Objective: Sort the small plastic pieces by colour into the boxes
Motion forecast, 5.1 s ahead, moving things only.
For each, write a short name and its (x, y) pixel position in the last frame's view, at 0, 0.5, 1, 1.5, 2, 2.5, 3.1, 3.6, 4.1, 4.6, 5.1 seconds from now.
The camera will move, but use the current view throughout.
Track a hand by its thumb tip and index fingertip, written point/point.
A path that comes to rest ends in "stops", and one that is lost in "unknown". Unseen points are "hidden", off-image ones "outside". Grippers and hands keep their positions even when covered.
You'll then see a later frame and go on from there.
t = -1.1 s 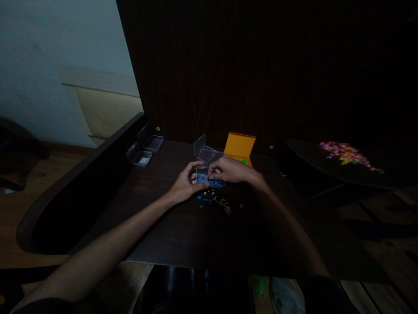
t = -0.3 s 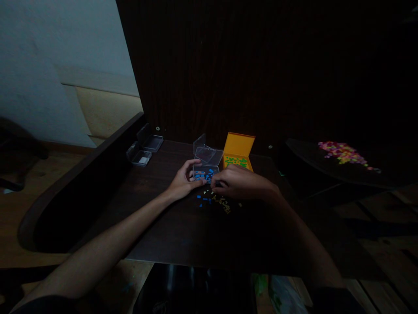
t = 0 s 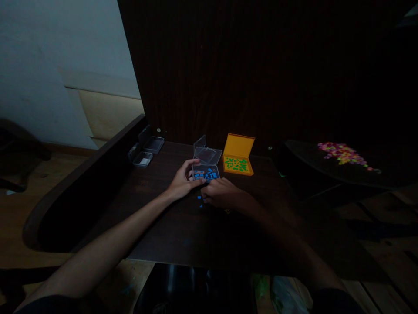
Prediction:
left hand: (205, 181)/(199, 162) (205, 181)/(200, 162) (210, 187)/(205, 167) (211, 188)/(206, 168) (210, 187)/(205, 166) (209, 186)/(204, 165) (205, 181)/(199, 161) (205, 181)/(200, 162) (212, 190)/(207, 169) (212, 190)/(207, 168) (207, 184)/(201, 165)
right hand: (206, 200)/(205, 199) (201, 197)/(203, 198) (210, 175)/(208, 173) (211, 178)/(211, 178) (215, 177)/(211, 177) (215, 180)/(209, 180) (206, 197)/(206, 198) (209, 195)/(208, 197) (207, 176)/(205, 171) (206, 179)/(203, 178) (216, 197)/(212, 198)

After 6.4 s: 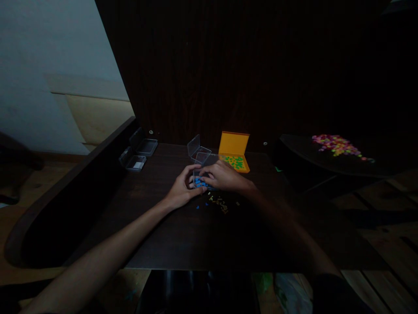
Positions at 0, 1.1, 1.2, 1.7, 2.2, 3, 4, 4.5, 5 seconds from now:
left hand: (207, 189)/(201, 168) (201, 182)/(194, 164) (201, 182)/(195, 164) (207, 190)/(201, 168) (207, 191)/(202, 169) (206, 189)/(200, 168) (206, 190)/(201, 168) (201, 184)/(196, 165) (200, 183)/(196, 164)
right hand: (202, 178)/(199, 178) (207, 205)/(207, 204) (208, 202)/(207, 204) (206, 179)/(203, 179) (205, 176)/(202, 177) (206, 182)/(200, 182) (210, 185)/(203, 187) (203, 209)/(199, 206) (200, 208)/(199, 209)

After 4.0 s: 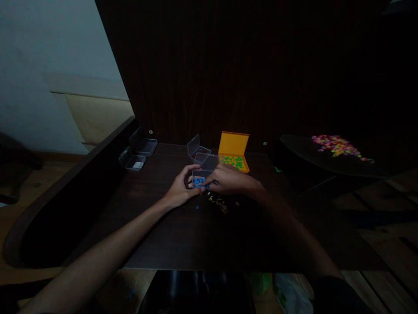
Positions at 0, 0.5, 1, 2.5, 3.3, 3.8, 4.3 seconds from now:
clear hinged box with blue pieces: (204, 176) (202, 174) (202, 173) (197, 166) (209, 178) (208, 181) (173, 157)
left hand: (206, 190)/(201, 168) (201, 184)/(196, 165) (200, 183)/(196, 164) (194, 176)/(189, 162) (205, 190)/(200, 171) (206, 197)/(195, 160) (176, 170)/(159, 156)
right hand: (210, 185)/(202, 187) (203, 209)/(199, 205) (199, 208)/(199, 208) (233, 183)/(226, 182) (220, 194)/(228, 167) (219, 196)/(225, 167) (222, 190)/(223, 177)

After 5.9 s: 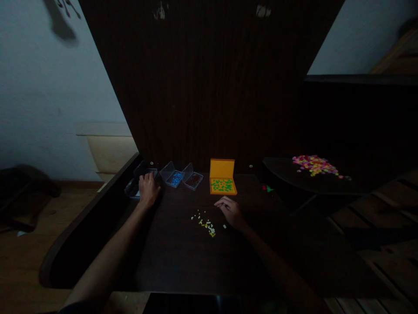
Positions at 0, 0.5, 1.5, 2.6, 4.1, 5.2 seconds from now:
clear hinged plastic box: (146, 173) (147, 172) (189, 171) (214, 199) (200, 190) (197, 190)
small white plastic piece: (225, 226) (225, 226) (225, 226) (225, 226) (218, 212) (203, 192)
left hand: (157, 183)/(154, 173) (153, 181)/(152, 180) (186, 189)/(191, 182) (206, 212)/(208, 196) (199, 201)/(194, 181) (197, 201)/(192, 184)
right hand: (220, 205)/(215, 207) (224, 208)/(218, 210) (225, 199)/(220, 204) (224, 193)/(221, 202) (217, 216)/(219, 213) (217, 228)/(216, 225)

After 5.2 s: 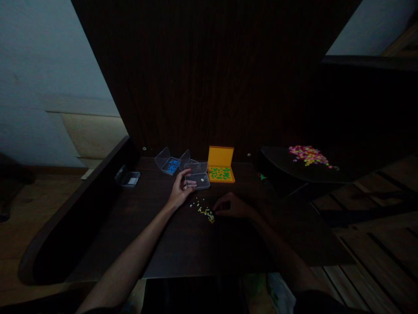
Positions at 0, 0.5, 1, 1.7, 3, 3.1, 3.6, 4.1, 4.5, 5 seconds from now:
small white plastic piece: hidden hidden hidden (212, 210) (204, 183) (204, 183) (199, 183) stops
right hand: (216, 214)/(214, 212) (214, 219)/(211, 217) (212, 217)/(211, 216) (215, 214)/(211, 210) (205, 186)/(204, 182) (202, 185)/(202, 181) (202, 186)/(200, 181) (209, 183)/(206, 183) (212, 204)/(210, 203) (208, 210)/(208, 209)

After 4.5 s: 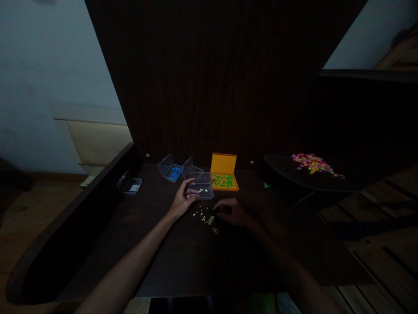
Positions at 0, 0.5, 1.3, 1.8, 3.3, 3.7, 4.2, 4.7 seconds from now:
clear hinged plastic box: (201, 188) (202, 189) (202, 189) (202, 189) (202, 190) (206, 192) (218, 200) (218, 201)
left hand: (198, 198)/(195, 180) (199, 198)/(196, 180) (198, 197)/(196, 181) (198, 198)/(196, 181) (199, 198)/(197, 181) (203, 201)/(201, 183) (216, 214)/(216, 190) (216, 214)/(215, 190)
right hand: (216, 214)/(214, 212) (212, 220)/(212, 219) (212, 223)/(212, 219) (215, 219)/(215, 218) (213, 217)/(212, 215) (216, 205)/(217, 205) (221, 205)/(221, 203) (221, 207)/(220, 204)

